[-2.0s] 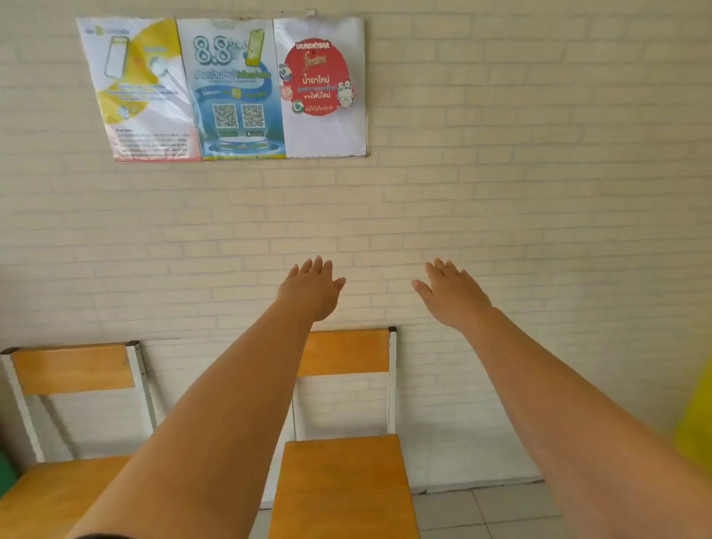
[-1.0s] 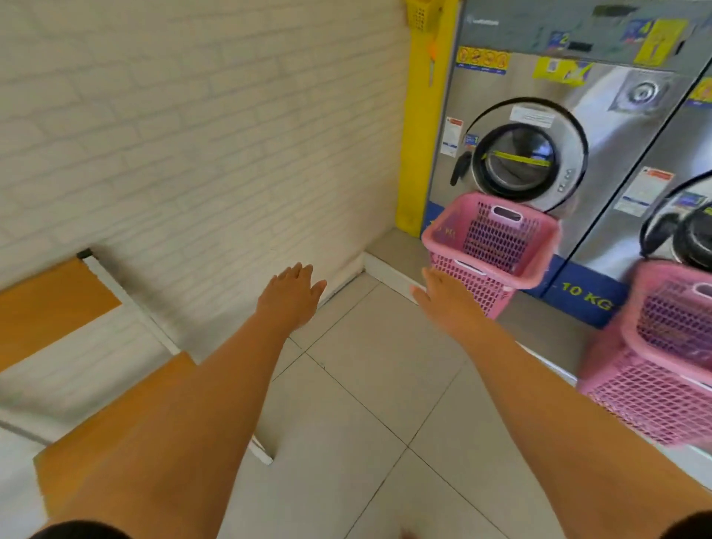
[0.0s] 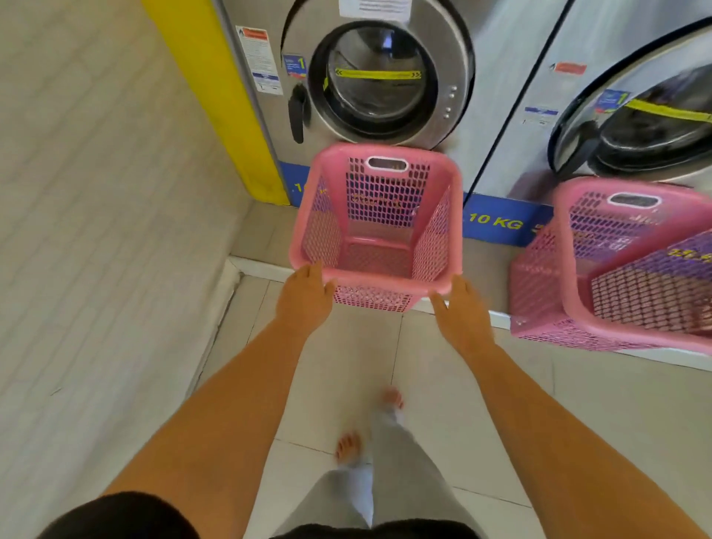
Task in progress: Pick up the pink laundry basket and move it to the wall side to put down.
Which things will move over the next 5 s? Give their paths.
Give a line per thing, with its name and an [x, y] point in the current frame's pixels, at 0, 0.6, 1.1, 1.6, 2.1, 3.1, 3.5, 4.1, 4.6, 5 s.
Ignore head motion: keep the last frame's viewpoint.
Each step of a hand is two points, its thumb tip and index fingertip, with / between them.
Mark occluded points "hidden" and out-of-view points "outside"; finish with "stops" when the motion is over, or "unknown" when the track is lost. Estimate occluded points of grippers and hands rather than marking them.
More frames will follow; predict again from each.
pink square laundry basket: [378, 226] [378, 226] [380, 235] [376, 244] [340, 268] [212, 446] [202, 465] [207, 468] [182, 472] [182, 472]
left hand: [329, 284]/[315, 271] [332, 221]/[319, 207] [320, 214]/[319, 192] [308, 220]/[311, 196] [254, 258]/[251, 235] outside outside outside outside [122, 538]/[90, 531]
right hand: [434, 294]/[451, 284] [442, 232]/[460, 220] [439, 224]/[449, 200] [444, 233]/[445, 205] [407, 233]/[402, 202] [206, 383]/[174, 367] [181, 411]/[152, 402] [178, 425]/[149, 418] [174, 443]/[157, 421] [214, 439]/[209, 405]

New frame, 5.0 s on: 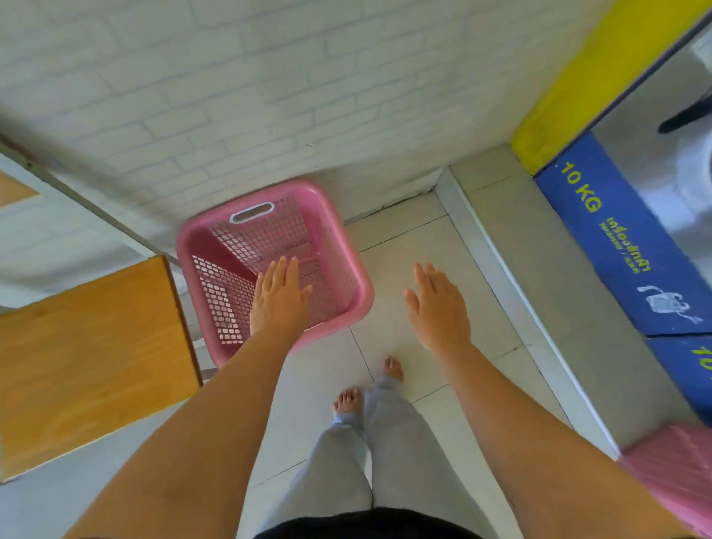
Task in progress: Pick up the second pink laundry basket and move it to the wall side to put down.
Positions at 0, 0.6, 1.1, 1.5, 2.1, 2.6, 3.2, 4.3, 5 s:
pink square laundry basket: [673, 472] [673, 472] [673, 472] [673, 472] [673, 472] outside outside [500, 391] [314, 261]
left hand: [305, 283]/[289, 256] [542, 402]/[531, 359] outside outside outside outside outside outside [148, 424]/[40, 408]
right hand: [410, 290]/[420, 264] [668, 501]/[684, 480] outside outside outside outside outside outside [492, 261]/[544, 193]

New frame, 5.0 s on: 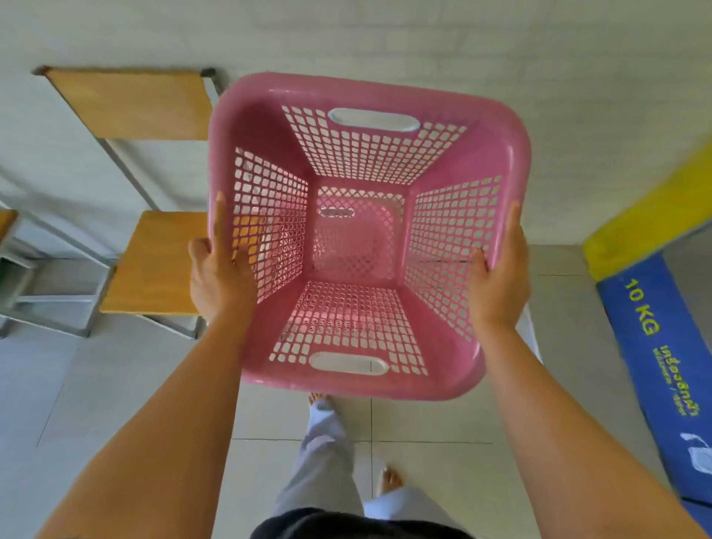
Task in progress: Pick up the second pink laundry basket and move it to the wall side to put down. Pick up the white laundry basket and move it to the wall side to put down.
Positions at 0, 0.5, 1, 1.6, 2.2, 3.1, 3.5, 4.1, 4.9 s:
pink square laundry basket: [365, 236] [327, 229] [335, 248] [337, 269] stops
left hand: [237, 251]/[212, 197] [239, 213]/[231, 173] [263, 230]/[263, 199] [268, 267]/[273, 240] [303, 234]/[296, 219] [501, 439]/[516, 406] outside outside outside
right hand: [482, 252]/[523, 205] [406, 214]/[421, 176] [400, 228]/[409, 199] [388, 250]/[394, 225] [386, 248]/[401, 231] outside outside unknown

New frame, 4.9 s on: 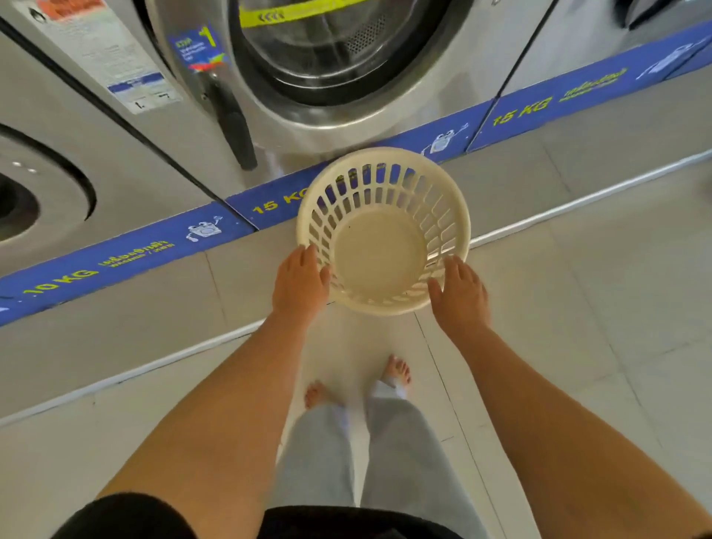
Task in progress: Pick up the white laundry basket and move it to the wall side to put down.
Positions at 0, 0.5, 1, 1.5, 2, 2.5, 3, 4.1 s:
white round laundry basket: [382, 233] [382, 233] [381, 234] [363, 267] [274, 353] [104, 516] outside outside
left hand: [326, 263]/[309, 243] [324, 246]/[310, 231] [312, 247]/[309, 222] [278, 288]/[271, 259] [137, 460]/[115, 427] outside outside outside
right hand: [433, 278]/[447, 256] [444, 240]/[463, 216] [462, 240]/[457, 206] [455, 257]/[447, 221] [367, 335]/[343, 295] [143, 479]/[75, 459] outside outside

